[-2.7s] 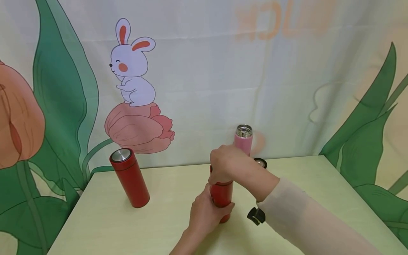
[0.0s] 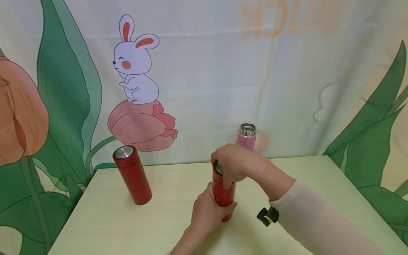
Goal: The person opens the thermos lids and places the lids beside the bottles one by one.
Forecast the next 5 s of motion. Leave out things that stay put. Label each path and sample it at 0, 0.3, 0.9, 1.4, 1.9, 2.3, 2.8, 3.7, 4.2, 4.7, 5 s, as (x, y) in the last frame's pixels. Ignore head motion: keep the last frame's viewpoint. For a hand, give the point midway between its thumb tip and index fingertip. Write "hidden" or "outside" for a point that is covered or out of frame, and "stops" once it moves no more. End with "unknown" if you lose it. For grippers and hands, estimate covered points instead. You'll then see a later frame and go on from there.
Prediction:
right hand: (215, 171) (215, 171) (215, 171) (212, 163) (212, 168) stops

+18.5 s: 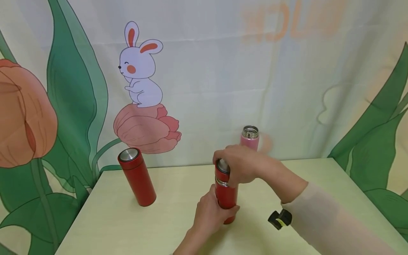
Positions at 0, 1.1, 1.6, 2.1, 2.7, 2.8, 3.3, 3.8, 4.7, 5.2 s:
red thermos bottle: (227, 198) (227, 196) (228, 197) (228, 197) (228, 197) (228, 197) (228, 197) (227, 198) (224, 191) (218, 180)
red thermos lid with steel top: (222, 169) (236, 164) (245, 167) (248, 172) (250, 178) (250, 179) (251, 185) (251, 191) (248, 191) (243, 186)
left hand: (223, 190) (223, 190) (224, 190) (223, 191) (223, 191) (223, 191) (224, 191) (224, 193) (221, 187) (216, 176)
right hand: (218, 169) (224, 165) (231, 167) (233, 169) (234, 173) (235, 174) (236, 179) (237, 186) (235, 185) (230, 180)

